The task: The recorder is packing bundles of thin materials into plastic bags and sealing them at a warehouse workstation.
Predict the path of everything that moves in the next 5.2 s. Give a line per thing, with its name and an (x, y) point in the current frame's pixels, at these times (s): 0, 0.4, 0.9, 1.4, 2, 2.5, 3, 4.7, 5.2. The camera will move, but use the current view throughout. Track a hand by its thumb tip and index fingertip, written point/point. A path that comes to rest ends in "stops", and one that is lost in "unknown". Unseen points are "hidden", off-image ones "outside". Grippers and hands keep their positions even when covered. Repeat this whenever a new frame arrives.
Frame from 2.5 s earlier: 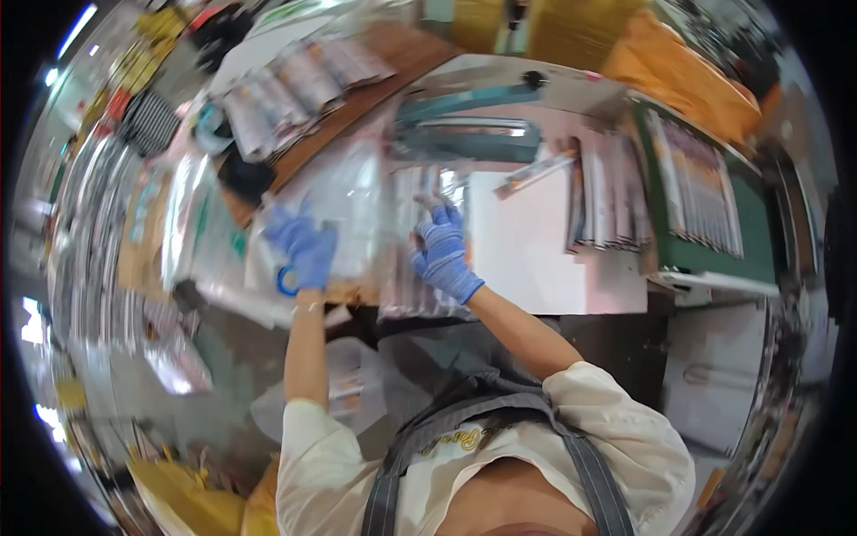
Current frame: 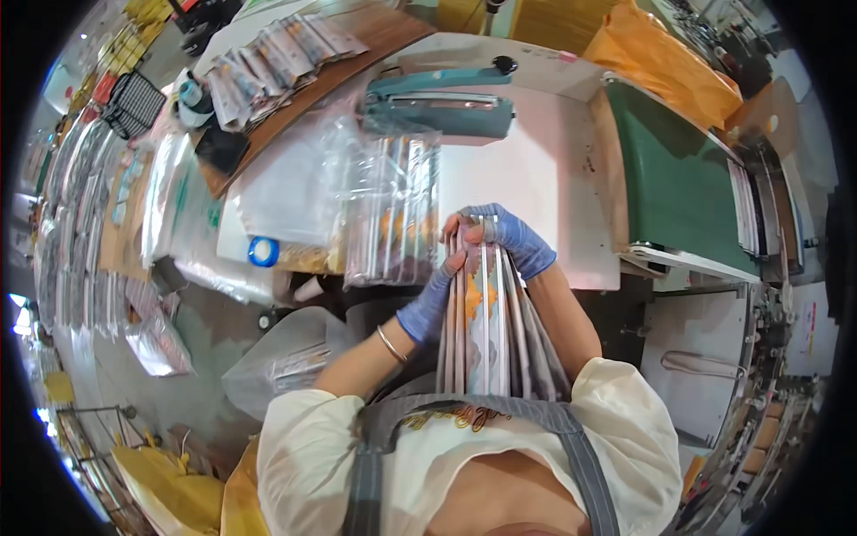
bundle of long printed sleeves: (489, 315) (437, 325) (492, 307) (492, 302) (505, 190) (502, 216) (424, 204) hidden hidden
clear plastic bag: (359, 181) (366, 207) (495, 198) (495, 283) (519, 188) (499, 195) (433, 185) hidden hidden
teal heat sealer: (439, 105) (439, 105) (439, 105) (439, 105) (439, 105) (413, 108) (438, 100) (421, 110) (421, 110)
large translucent bag of packs: (288, 362) (288, 362) (288, 362) (288, 362) (288, 362) (288, 362) hidden (305, 381) (298, 395)
left hand: (459, 244)/(473, 246) (363, 260)/(368, 232) (466, 304)/(491, 288) (448, 318)/(471, 291) (501, 164)/(499, 158) (495, 167)/(487, 157) (446, 141)/(452, 146) (270, 406)/(254, 376) (238, 405)/(238, 404)
right hand: (470, 227)/(455, 215) (390, 238)/(379, 234) (504, 272)/(508, 250) (530, 324)/(520, 319) (554, 173)/(568, 171) (483, 41)/(487, 43) (518, 104)/(520, 101) (324, 387)/(299, 353) (349, 359)/(343, 350)

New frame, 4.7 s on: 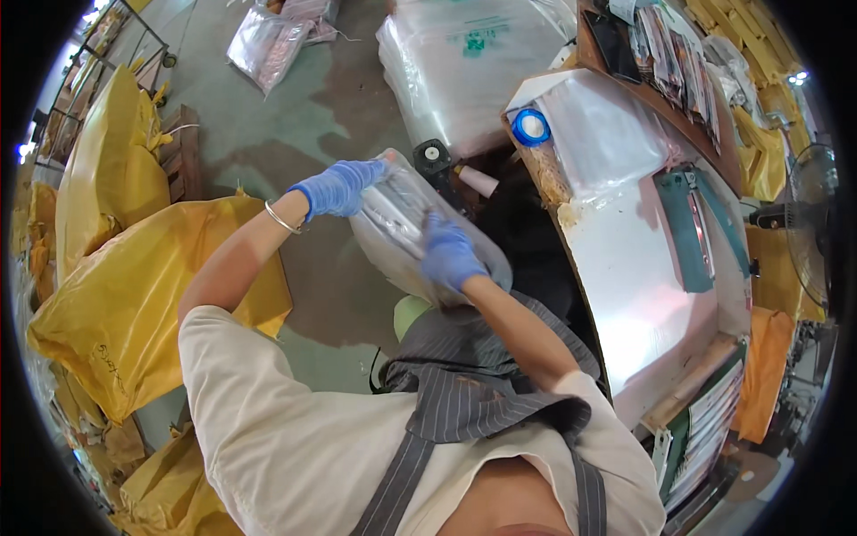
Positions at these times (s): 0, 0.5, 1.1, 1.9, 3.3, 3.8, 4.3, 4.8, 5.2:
large translucent bag of packs: (415, 234) (399, 239) (358, 275) (475, 258) stops
bundle of long printed sleeves: hidden hidden hidden (711, 357) (714, 355) (707, 355) (692, 338) (747, 364) (674, 381)
left hand: (364, 212)/(378, 171) (321, 166)/(322, 166) (278, 257)/(275, 268) (578, 153)/(583, 149) (664, 308)/(681, 307) (702, 310)/(692, 299) (697, 323)/(692, 305) (688, 361)/(745, 299) (679, 348)/(657, 353)
right hand: (420, 259)/(437, 211) (479, 273)/(485, 262) (459, 274)/(455, 270) (526, 278)/(529, 276) (722, 370)/(728, 377) (720, 361)/(717, 371) (699, 332)/(686, 317) (709, 378)/(744, 356) (688, 340)/(684, 305)

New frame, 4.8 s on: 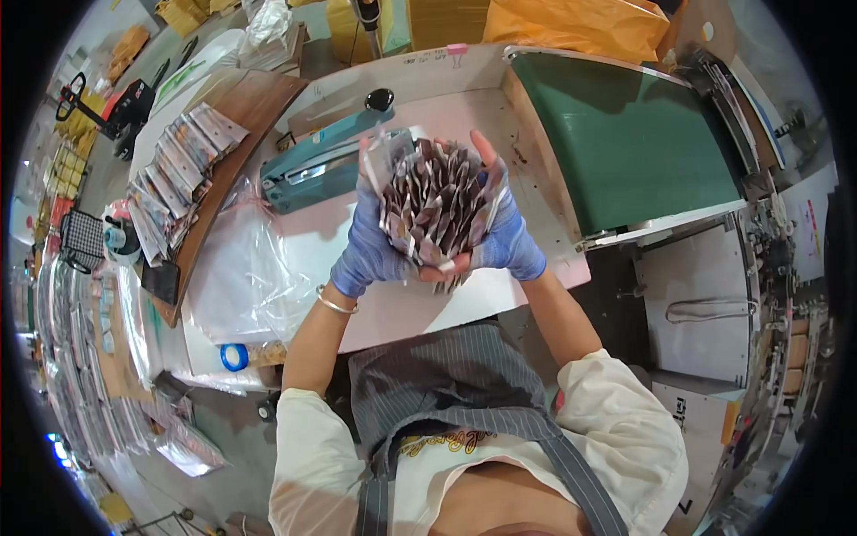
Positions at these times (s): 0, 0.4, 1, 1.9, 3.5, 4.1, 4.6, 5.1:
teal heat sealer: (325, 161) (325, 161) (325, 161) (325, 161) (325, 161) (325, 161) (321, 165) (349, 175)
bundle of long printed sleeves: (435, 208) (426, 363) (392, 399) (415, 380) (374, 236) (355, 291) (352, 244) (347, 267)
clear plastic bag: (261, 275) (261, 275) (278, 287) (297, 278) (374, 244) (347, 264) (350, 237) (348, 262)
left hand: (440, 279)/(374, 148) (405, 314)/(436, 298) (299, 346)/(293, 312) (322, 340)/(315, 312) (286, 237)/(280, 204) (380, 274)/(331, 238) (343, 216)/(343, 204) (463, 528)/(434, 535)
right hand: (459, 272)/(477, 135) (403, 287)/(378, 257) (331, 344)/(324, 339) (347, 306)/(344, 256) (454, 239)/(446, 243) (353, 246)/(359, 219) (364, 104)/(362, 99) (397, 132)/(393, 127)

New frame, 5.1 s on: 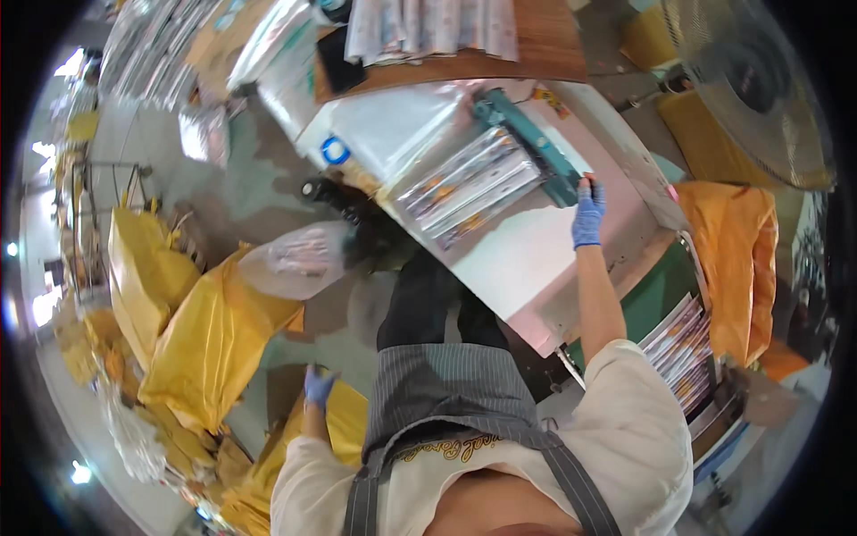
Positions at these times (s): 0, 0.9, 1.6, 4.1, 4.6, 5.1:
teal heat sealer: (533, 145) (479, 140) hidden hidden hidden hidden
yellow woven sack: (214, 342) (199, 326) (229, 320) stops
large clear bale of packs: (204, 134) (204, 134) (200, 125) (254, 109) (243, 122) (184, 113)
left hand: (339, 373)/(317, 358) (231, 316)/(231, 315) (179, 125)/(178, 120) (209, 132)/(219, 134) (209, 160)/(225, 158) (152, 153)/(156, 153)
right hand: (584, 181)/(586, 174) (499, 132)/(507, 123) (231, 117)/(239, 105) (258, 122)/(262, 121) (257, 67)/(261, 71) (167, 55)/(167, 57)

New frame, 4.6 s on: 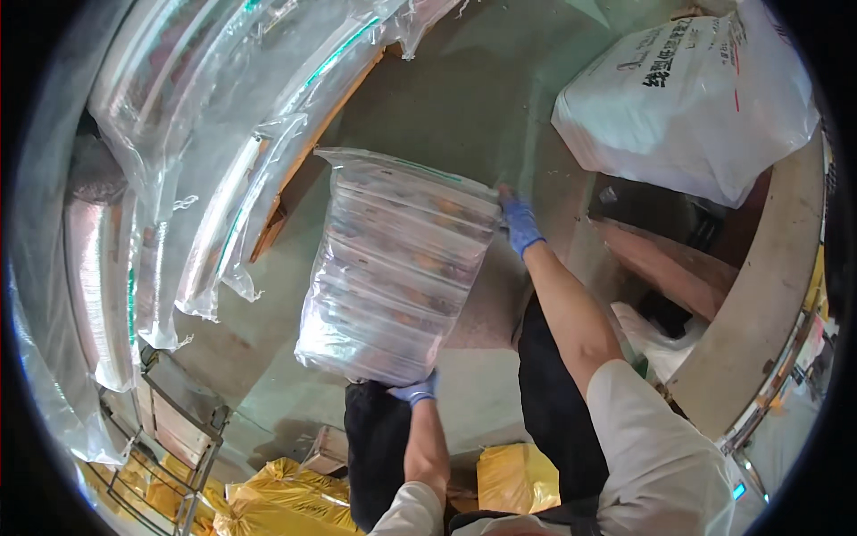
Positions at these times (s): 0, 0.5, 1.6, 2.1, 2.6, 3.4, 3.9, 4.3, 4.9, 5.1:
large clear bale of packs: (395, 268) (412, 456) hidden hidden hidden hidden hidden hidden hidden hidden
left hand: (383, 384)/(403, 360) (280, 482)/(280, 468) unknown
right hand: (504, 182)/(502, 187) (691, 527)/(689, 521) unknown

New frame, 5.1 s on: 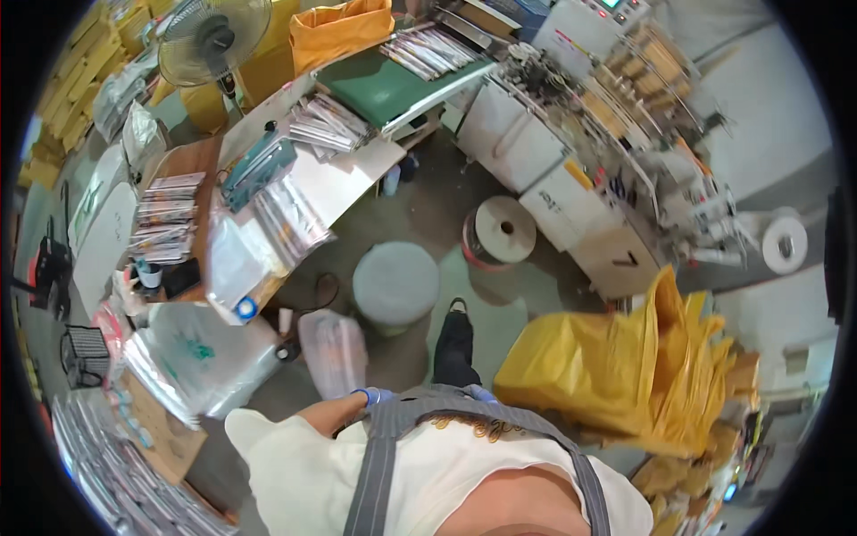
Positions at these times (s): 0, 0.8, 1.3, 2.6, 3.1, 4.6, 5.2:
bundle of long printed sleeves: (327, 125) (327, 125) (328, 129) (330, 180) (333, 222) (341, 237) (344, 217)
clear plastic bag: hidden hidden hidden hidden (235, 260) (270, 225) (308, 187)
left hand: (394, 403)/(393, 400) (409, 249)/(397, 255) (312, 123)/(297, 133) (322, 168)/(319, 162) (229, 264)/(225, 265) (301, 246)/(294, 227) (318, 215)/(332, 207)
right hand: (459, 416)/(460, 404) (397, 163)/(402, 140) (320, 111)/(334, 113) (316, 159)/(302, 147) (300, 205)/(300, 214) (291, 226)/(288, 233) (331, 181)/(323, 186)

